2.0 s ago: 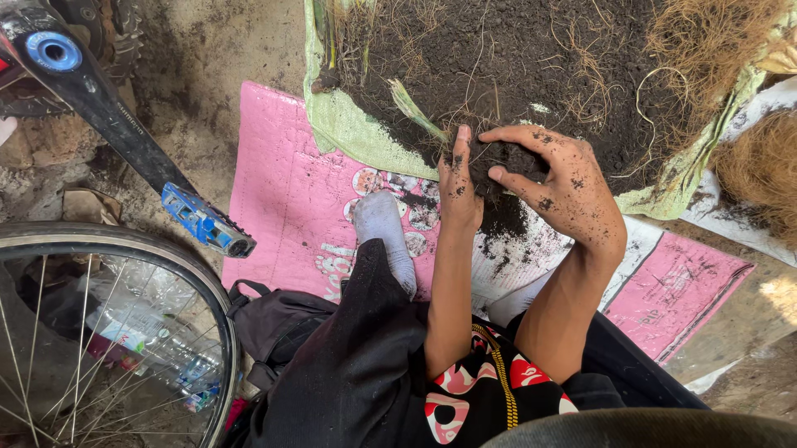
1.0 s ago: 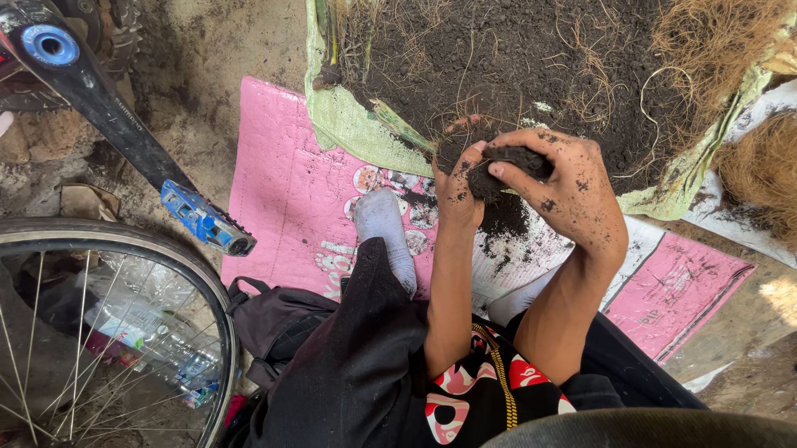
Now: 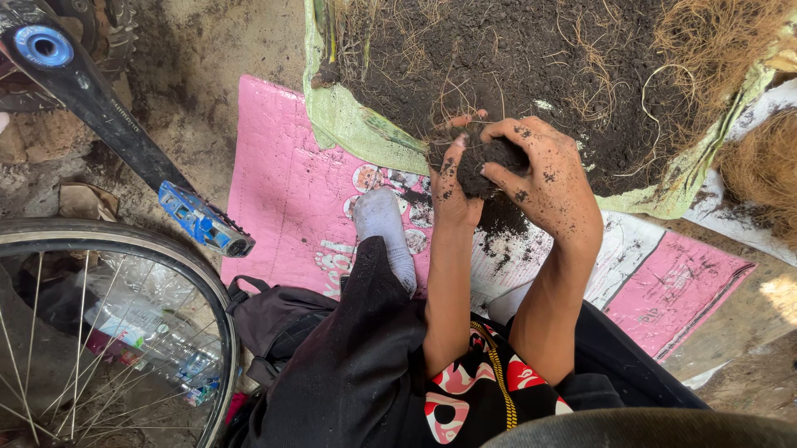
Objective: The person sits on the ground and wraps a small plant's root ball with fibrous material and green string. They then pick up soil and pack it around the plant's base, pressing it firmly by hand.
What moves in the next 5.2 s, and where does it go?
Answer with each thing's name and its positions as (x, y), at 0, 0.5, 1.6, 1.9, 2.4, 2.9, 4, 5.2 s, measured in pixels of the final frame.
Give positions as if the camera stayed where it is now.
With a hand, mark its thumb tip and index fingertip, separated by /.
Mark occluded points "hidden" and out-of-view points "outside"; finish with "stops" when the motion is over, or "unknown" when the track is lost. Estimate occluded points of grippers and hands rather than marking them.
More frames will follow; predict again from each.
small green plant with soil root ball: (477, 162) (473, 168) (457, 160) (457, 164) (471, 162) (479, 160) (472, 156) (521, 146)
left hand: (462, 142)/(463, 124) (461, 148)/(451, 137) (469, 140)/(450, 124) (424, 137)/(446, 138) (427, 139)/(459, 128) (451, 143)/(475, 126) (495, 147)/(495, 134) (552, 151)/(514, 113)
right hand: (484, 174)/(487, 138) (484, 183)/(480, 155) (469, 132)/(482, 109) (487, 127)/(487, 116) (488, 194)/(482, 141) (474, 198)/(475, 158) (512, 127)/(483, 105) (553, 122)/(509, 116)

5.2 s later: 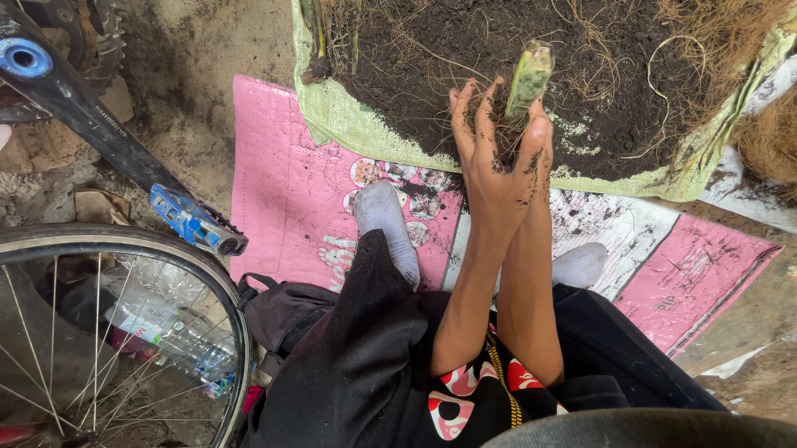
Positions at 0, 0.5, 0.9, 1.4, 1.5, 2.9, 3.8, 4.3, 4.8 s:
small green plant with soil root ball: (511, 127) (498, 132) (497, 134) (462, 148) (442, 146) (492, 141) (542, 117) (484, 125) (462, 112)
left hand: (539, 130)/(500, 92) (526, 129)/(505, 109) (532, 130)/(508, 119) (465, 119)/(463, 116) (425, 119)/(428, 121) (443, 124)/(467, 105) (584, 107)/(576, 82) (514, 98)/(500, 89) (413, 89)/(440, 66)
right hand: (546, 99)/(499, 96) (536, 113)/(496, 103) (551, 106)/(507, 101) (541, 96)/(521, 55) (533, 85)/(536, 42) (487, 159)/(487, 122) (611, 115)/(607, 32) (592, 103)/(620, 81) (474, 144)/(483, 134)

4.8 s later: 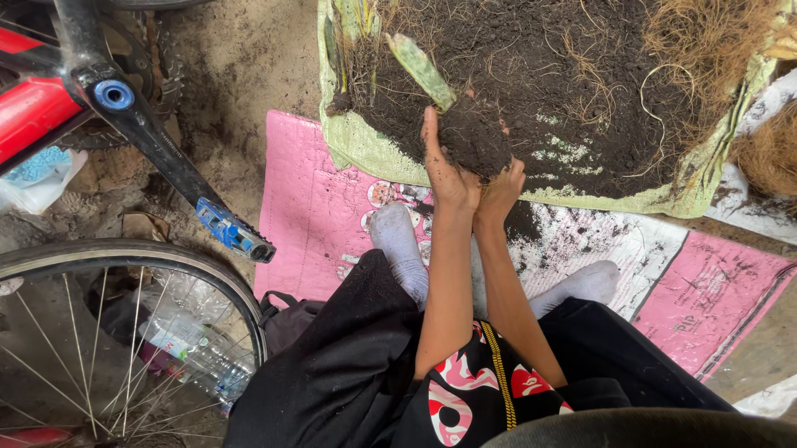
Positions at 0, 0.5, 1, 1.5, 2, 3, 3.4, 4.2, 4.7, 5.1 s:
small green plant with soil root ball: (470, 129) (492, 127) (489, 135) (475, 139) (487, 144) (474, 113) (476, 106) (503, 125) (506, 117) (494, 113)
left hand: (427, 111)/(450, 93) (460, 115)/(468, 105) (458, 115)/(482, 109) (484, 128)/(492, 131) (511, 146)/(510, 146) (487, 97)/(480, 100) (469, 83)/(468, 83) (465, 115)/(483, 110) (472, 115)/(494, 95) (510, 114)/(498, 89)
right hand: (490, 168)/(499, 160) (524, 136)/(544, 95) (501, 136)/(497, 104) (499, 128)/(502, 82) (541, 119)/(519, 86) (541, 70)/(540, 48) (475, 122)/(502, 104) (546, 96)/(547, 82) (526, 113)/(518, 81) (512, 116)/(510, 79)

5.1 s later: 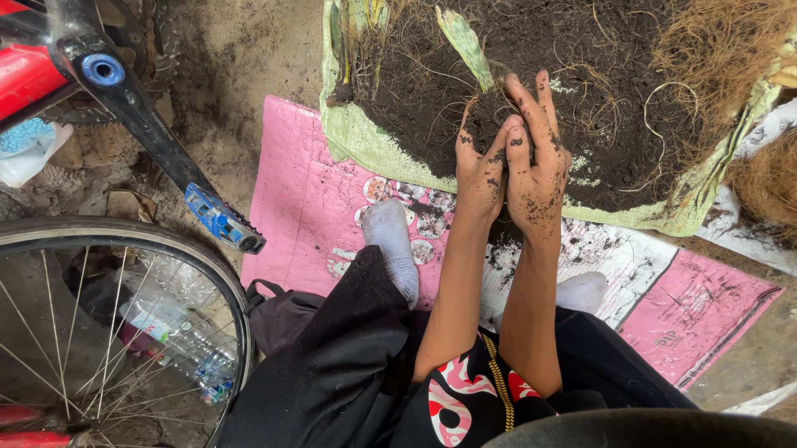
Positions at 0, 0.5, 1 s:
small green plant with soil root ball: (496, 118) (509, 129) (561, 141)
left hand: (512, 120)/(501, 93) (486, 114)/(516, 120) (576, 168)/(569, 118)
right hand: (516, 125)/(515, 85) (550, 121)/(525, 79) (608, 121)/(575, 108)

